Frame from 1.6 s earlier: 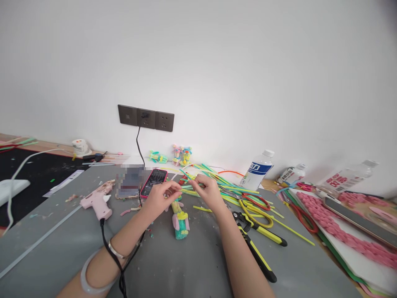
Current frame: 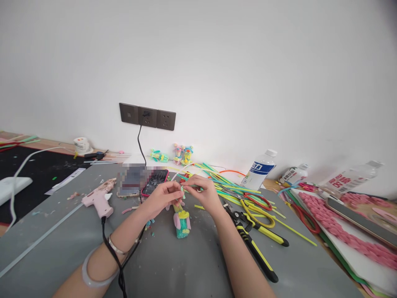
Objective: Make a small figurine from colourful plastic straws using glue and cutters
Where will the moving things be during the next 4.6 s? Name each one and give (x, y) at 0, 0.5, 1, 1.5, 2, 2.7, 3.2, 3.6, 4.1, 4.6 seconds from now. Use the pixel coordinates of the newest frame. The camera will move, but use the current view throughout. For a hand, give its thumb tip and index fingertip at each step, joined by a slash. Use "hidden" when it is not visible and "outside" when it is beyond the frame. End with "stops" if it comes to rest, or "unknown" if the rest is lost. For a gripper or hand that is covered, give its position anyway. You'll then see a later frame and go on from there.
left hand: (184, 191)/(180, 194) (180, 185)/(177, 187) (178, 181)/(176, 184) (177, 180)/(174, 183) (181, 182)/(179, 187) (183, 186)/(180, 192) (183, 189)/(179, 191) (182, 185)/(179, 190) (178, 183)/(174, 185) (179, 185)/(178, 188)

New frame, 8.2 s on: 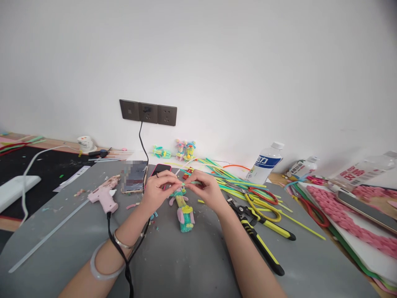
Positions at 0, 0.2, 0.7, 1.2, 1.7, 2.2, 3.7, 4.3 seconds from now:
yellow and black cutters: (256, 228) (256, 228) (256, 228) (256, 228) (256, 228) (256, 228) (253, 224) (268, 229)
right hand: (184, 184)/(183, 188) (184, 184)/(184, 186) (188, 185)/(186, 187) (189, 184)/(187, 187) (189, 184)/(187, 187) (186, 183)/(185, 185) (259, 242)/(264, 217) (260, 236)/(259, 235)

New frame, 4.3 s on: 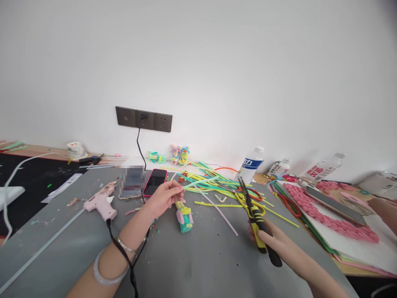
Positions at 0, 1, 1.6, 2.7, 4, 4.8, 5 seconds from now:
yellow and black cutters: (257, 222) (202, 224) (199, 228) (221, 217) (227, 193) stops
right hand: (251, 229)/(250, 229) (196, 231)/(194, 226) (194, 237)/(188, 226) (210, 220)/(212, 218) (186, 188)/(189, 194) (190, 184)/(188, 191) (187, 188)/(187, 193)

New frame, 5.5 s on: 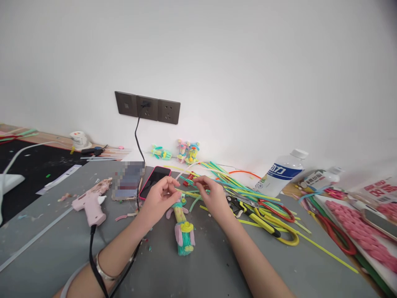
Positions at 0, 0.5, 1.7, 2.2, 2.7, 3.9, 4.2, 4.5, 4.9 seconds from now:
red lighter: (187, 181) (186, 175) (214, 191) (205, 196) (200, 199) (200, 196) (199, 195) (195, 197) (195, 198)
short mint green fuzzy straw: (182, 192) (178, 184) (183, 188) (183, 188) (186, 193) stops
left hand: (182, 191)/(179, 188) (181, 191)/(178, 188) (182, 188)/(178, 190) (181, 188)/(179, 190) (183, 191)/(181, 194) (183, 190)/(183, 190) (181, 189)/(180, 192) (184, 190)/(181, 196) (185, 191)/(181, 197)
right hand: (195, 181)/(192, 184) (183, 182)/(185, 182) (213, 178)/(216, 199) (202, 185)/(208, 204) (196, 188)/(204, 206) (197, 186)/(206, 204) (197, 187)/(206, 205) (193, 189)/(202, 206) (193, 189)/(201, 206)

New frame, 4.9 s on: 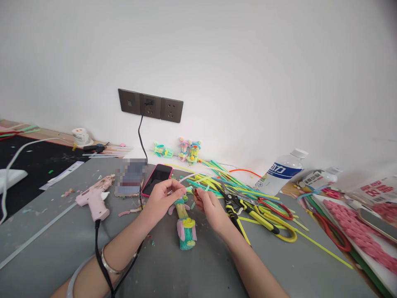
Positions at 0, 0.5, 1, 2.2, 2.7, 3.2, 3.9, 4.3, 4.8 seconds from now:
short mint green fuzzy straw: (189, 190) (189, 189) (188, 189) (188, 188) (190, 194) (192, 199) (192, 199) (192, 198) (190, 194)
left hand: (188, 187)/(184, 194) (185, 187)/(184, 191) (186, 186)/(183, 191) (184, 187)/(185, 187) (188, 193)/(185, 195) (189, 196)/(188, 200) (190, 196)/(188, 201) (189, 195)/(188, 200) (187, 192)/(186, 196)
right hand: (195, 187)/(203, 203) (201, 183)/(211, 199) (200, 185)/(210, 201) (199, 186)/(208, 202) (198, 187)/(208, 203) (197, 192)/(208, 206) (196, 194)/(207, 208) (198, 192)/(209, 207) (204, 186)/(213, 203)

